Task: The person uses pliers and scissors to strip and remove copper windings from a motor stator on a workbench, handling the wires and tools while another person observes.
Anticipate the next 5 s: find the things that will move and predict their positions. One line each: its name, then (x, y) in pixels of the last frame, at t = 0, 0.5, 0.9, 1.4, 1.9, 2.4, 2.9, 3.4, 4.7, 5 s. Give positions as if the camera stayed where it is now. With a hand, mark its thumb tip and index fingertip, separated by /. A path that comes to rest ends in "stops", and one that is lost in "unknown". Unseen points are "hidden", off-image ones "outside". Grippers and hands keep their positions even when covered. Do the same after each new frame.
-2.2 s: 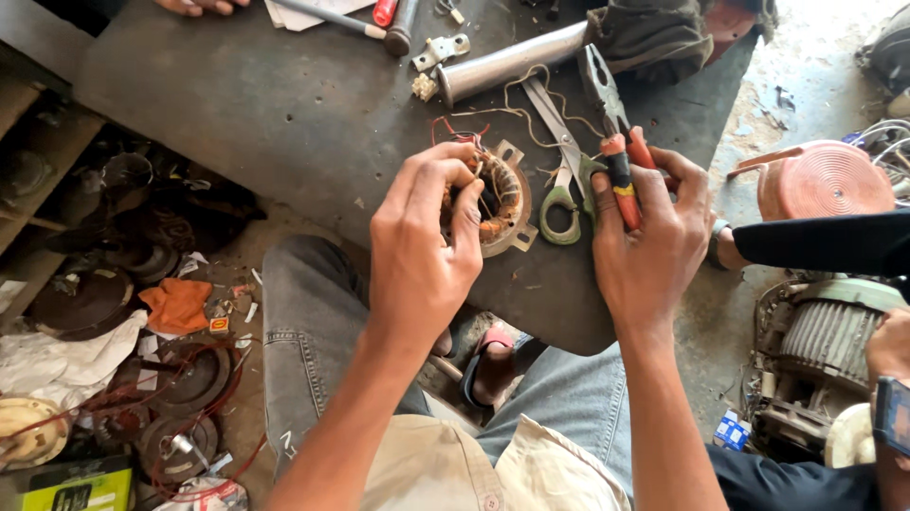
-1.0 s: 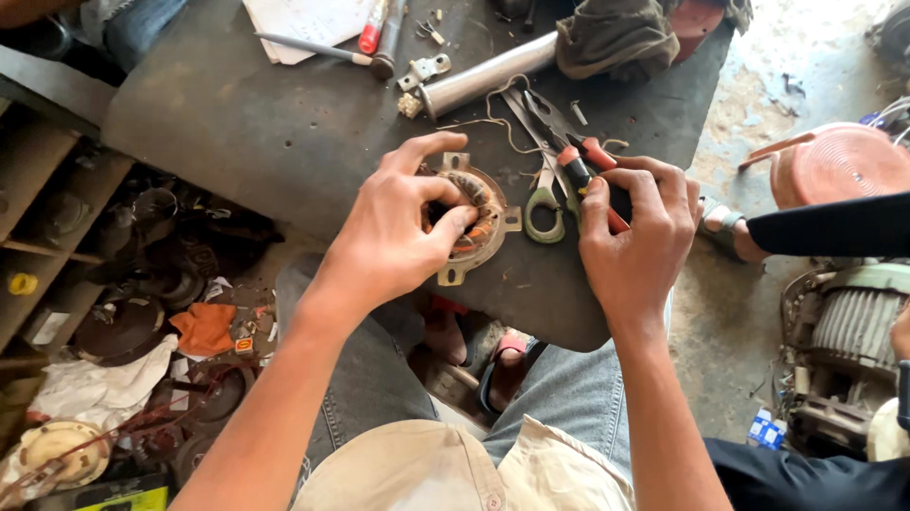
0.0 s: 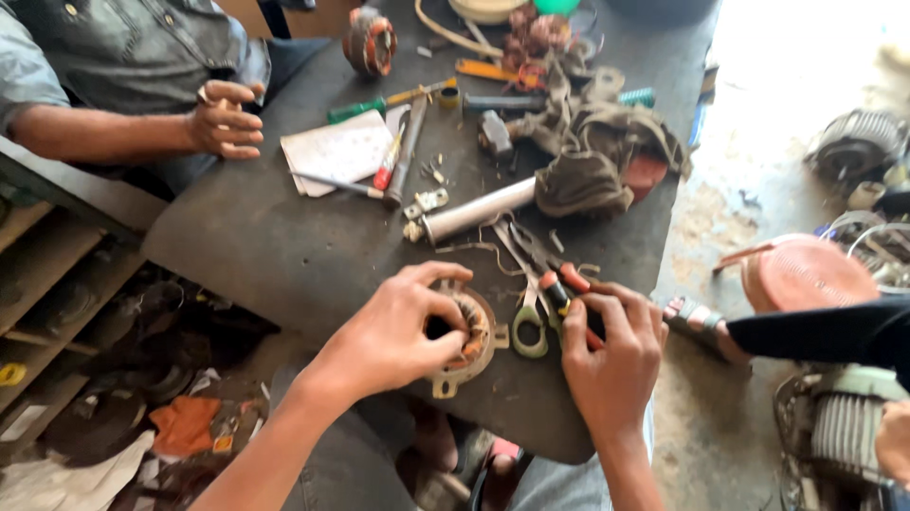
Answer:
motor stator with copper windings: (458, 334) (449, 337) (459, 332) (464, 338) (477, 344) (468, 344) (444, 333) (467, 343) stops
red-handled pliers: (555, 278) (553, 281) (560, 279) (564, 284) (559, 275) (564, 422) (556, 397) (554, 394) (559, 396) (569, 393)
left hand: (456, 337)/(459, 330) (454, 344)/(449, 337) (430, 339)/(427, 335) (444, 348)/(450, 299) (504, 357)/(500, 344) (455, 319)/(450, 316) (419, 301)/(424, 302) (456, 311)/(447, 316) (459, 316)/(453, 316) (499, 396)/(473, 293)
right hand: (579, 305)/(584, 298) (579, 310)/(583, 303) (584, 307)/(588, 300) (580, 309)/(588, 296) (572, 299)/(585, 295) (570, 467)/(570, 435) (585, 477)/(578, 416) (600, 472)/(583, 415) (611, 466)/(577, 396) (629, 448)/(575, 375)

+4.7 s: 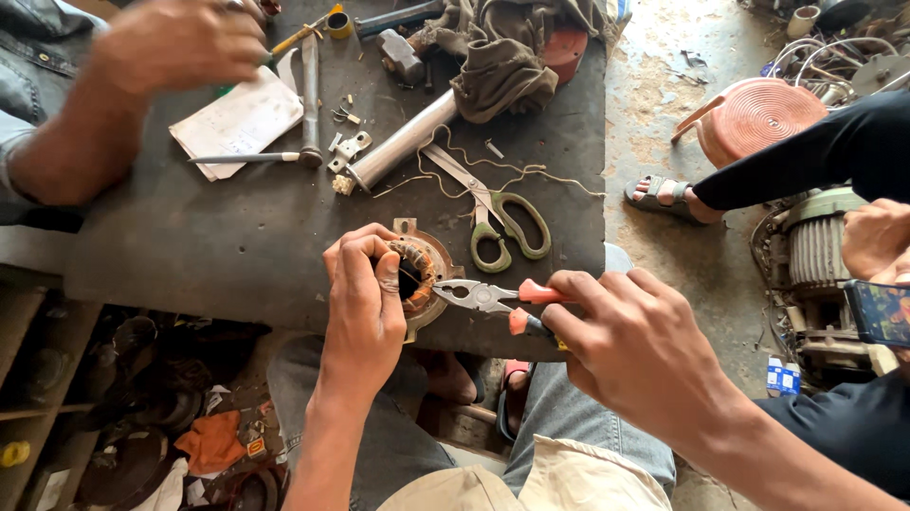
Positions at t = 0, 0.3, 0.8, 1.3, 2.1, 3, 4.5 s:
motor stator with copper windings: (414, 277) (408, 273) (405, 279) (414, 310) (411, 322) (374, 311) (403, 295)
red-handled pliers: (516, 302) (524, 296) (514, 283) (512, 259) (511, 224) (503, 212) (555, 365)
left hand: (394, 255)/(388, 257) (456, 320)/(398, 226) (447, 314)/(407, 228) (423, 295)/(417, 293) (408, 329)/(408, 302) (299, 314)/(277, 297) (392, 313)/(396, 305)
right hand: (582, 351)/(533, 296) (594, 329)/(525, 276) (582, 325)/(523, 278) (627, 245)/(586, 210) (523, 267)/(516, 227) (515, 257)/(508, 220) (551, 394)/(555, 368)

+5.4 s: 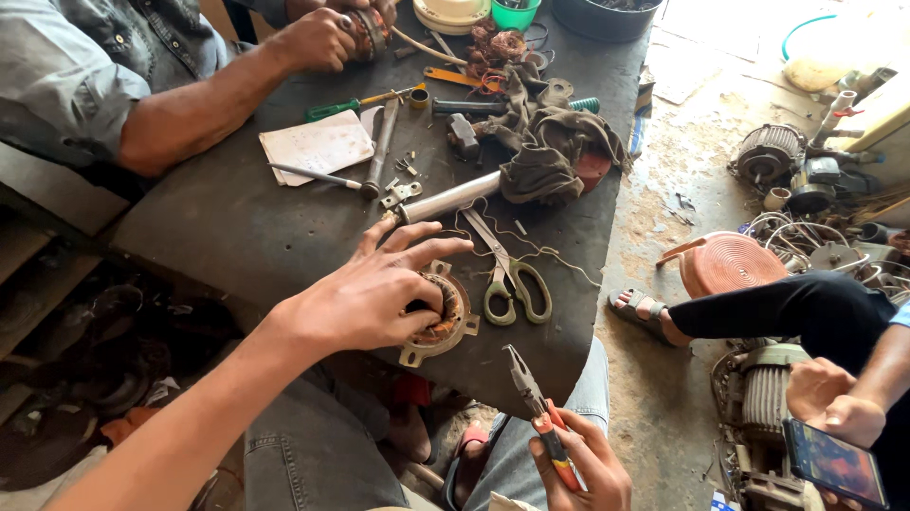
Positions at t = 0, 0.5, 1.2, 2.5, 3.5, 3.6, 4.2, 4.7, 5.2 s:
red-handled pliers: (542, 414) (540, 418) (512, 386) (524, 361) (560, 373) (560, 385) (528, 366) (534, 361) (534, 401)
left hand: (426, 326)/(438, 321) (417, 322)/(425, 318) (450, 343)/(442, 282) (462, 341)/(443, 283) (458, 337)/(443, 277) (462, 343)/(445, 279) (472, 349)/(429, 274) (471, 347)/(435, 278) (470, 349)/(440, 283)
right hand: (535, 443)/(540, 419) (534, 445)/(542, 423) (526, 434)/(526, 395) (566, 414)/(542, 369) (550, 400)/(561, 378) (542, 420)/(550, 403) (544, 417)/(544, 377) (565, 417)/(556, 367) (515, 434)/(521, 421)

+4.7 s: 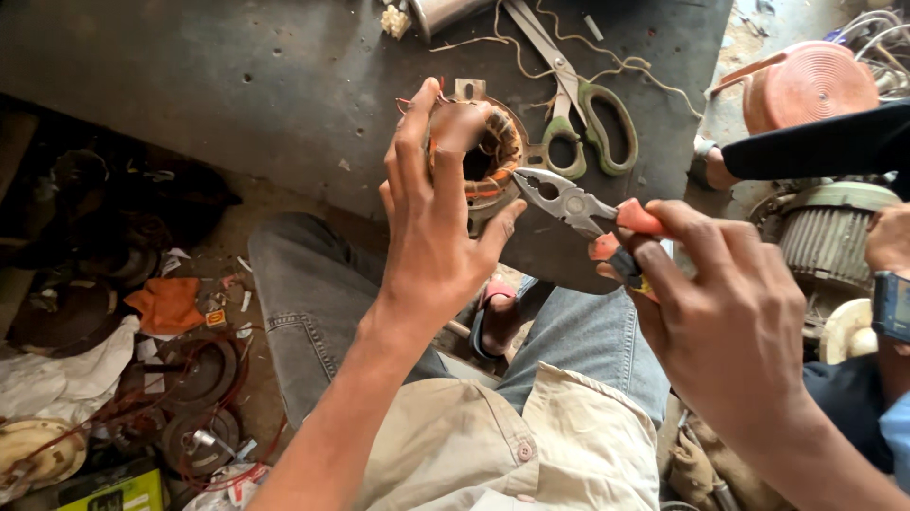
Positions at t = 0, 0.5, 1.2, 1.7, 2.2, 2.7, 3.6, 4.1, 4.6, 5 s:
motor stator with copper windings: (481, 156) (482, 154) (474, 157) (474, 158) (476, 153) (471, 149) (443, 144) (461, 146) stops
red-handled pliers: (609, 227) (600, 277) (563, 94) (562, 91) (573, 53) stops
green-handled scissors: (572, 88) (572, 88) (572, 88) (572, 88) (567, 84) (632, 233) (595, 286) (626, 261) (618, 256) (797, 326)
left hand: (520, 210)/(479, 107) (518, 214)/(485, 115) (505, 215)/(508, 182) (513, 220)/(509, 184) (512, 212)/(509, 178) (499, 188)/(477, 121) (495, 177)/(442, 82) (586, 307)/(564, 242) (552, 342)/(547, 373) (575, 424)/(572, 406)
right hand: (639, 294)/(637, 235) (570, 314)/(578, 298) (563, 141)/(581, 107) (589, 158)/(632, 87) (544, 155)/(594, 83) (598, 299)/(653, 225) (603, 320)/(613, 288) (601, 297)/(606, 267) (718, 305)/(627, 245) (795, 281)/(726, 240)

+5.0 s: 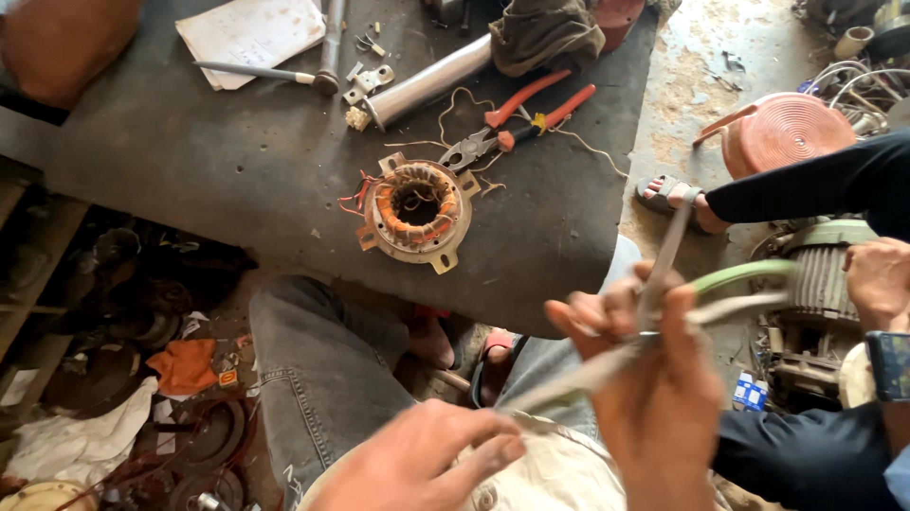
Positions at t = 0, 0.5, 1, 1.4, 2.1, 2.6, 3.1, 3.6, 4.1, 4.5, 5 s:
motor stator with copper windings: (417, 210) (427, 207) (478, 214) (482, 194) (494, 220) (496, 223) (494, 223) (495, 225) (493, 225) (496, 226) (503, 225)
green-handled scissors: (643, 338) (584, 335) (523, 342) (512, 350) (519, 332) (524, 338) (523, 340) (522, 342) (519, 344) (522, 345) (524, 337)
left hand: (516, 444)/(519, 430) (466, 244)/(429, 139) (485, 237)/(453, 163) (485, 228)/(463, 157) (497, 272)/(477, 208) (500, 275)/(481, 215) (501, 275)/(482, 215) (502, 275)/(484, 216) (502, 277)/(484, 215) (507, 279)/(489, 218) (512, 284)/(496, 219)
right hand: (692, 303)/(639, 272) (555, 326)/(566, 279) (525, 387)/(537, 290) (516, 378)/(536, 282) (507, 382)/(524, 273) (507, 392)/(528, 285) (514, 392)/(532, 282) (522, 392)/(533, 277) (520, 396)/(530, 281) (523, 393)/(532, 280) (510, 381)/(544, 286)

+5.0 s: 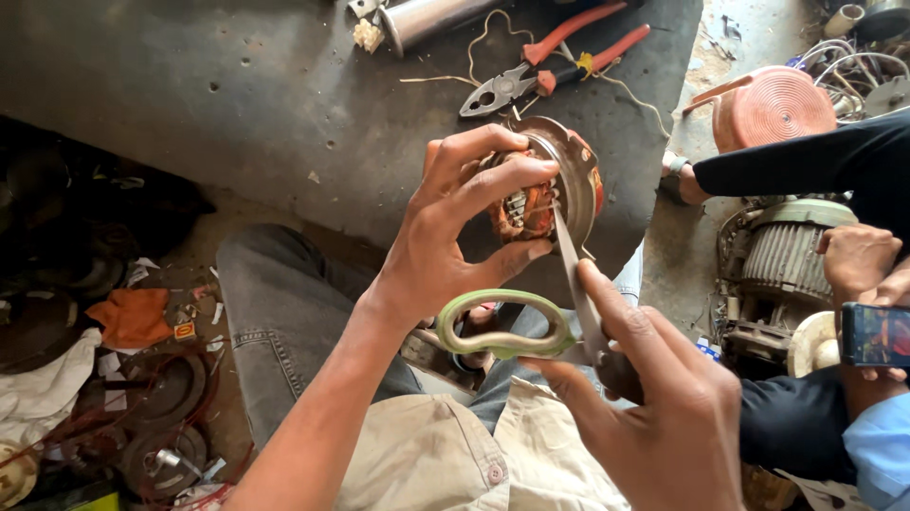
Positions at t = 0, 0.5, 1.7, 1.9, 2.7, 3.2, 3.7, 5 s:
motor stator with copper windings: (545, 185) (540, 189) (550, 168) (552, 176) (506, 141) (490, 143) (473, 142) (455, 140)
green-handled scissors: (584, 324) (600, 328) (547, 268) (491, 372) (585, 340) (560, 316) (583, 229) (519, 214)
left hand: (543, 255)/(540, 176) (542, 246)/(534, 172) (539, 225)/(540, 129) (550, 226)/(557, 143) (533, 153)/(533, 129) (476, 127)/(461, 121) (445, 126)/(431, 123) (428, 121)/(420, 121)
right hand: (536, 365)/(589, 261) (557, 356)/(628, 265) (522, 318)/(580, 215) (470, 399)/(515, 302) (561, 361)/(609, 289) (545, 341)/(577, 272) (574, 237)/(574, 214) (520, 245)/(530, 182)

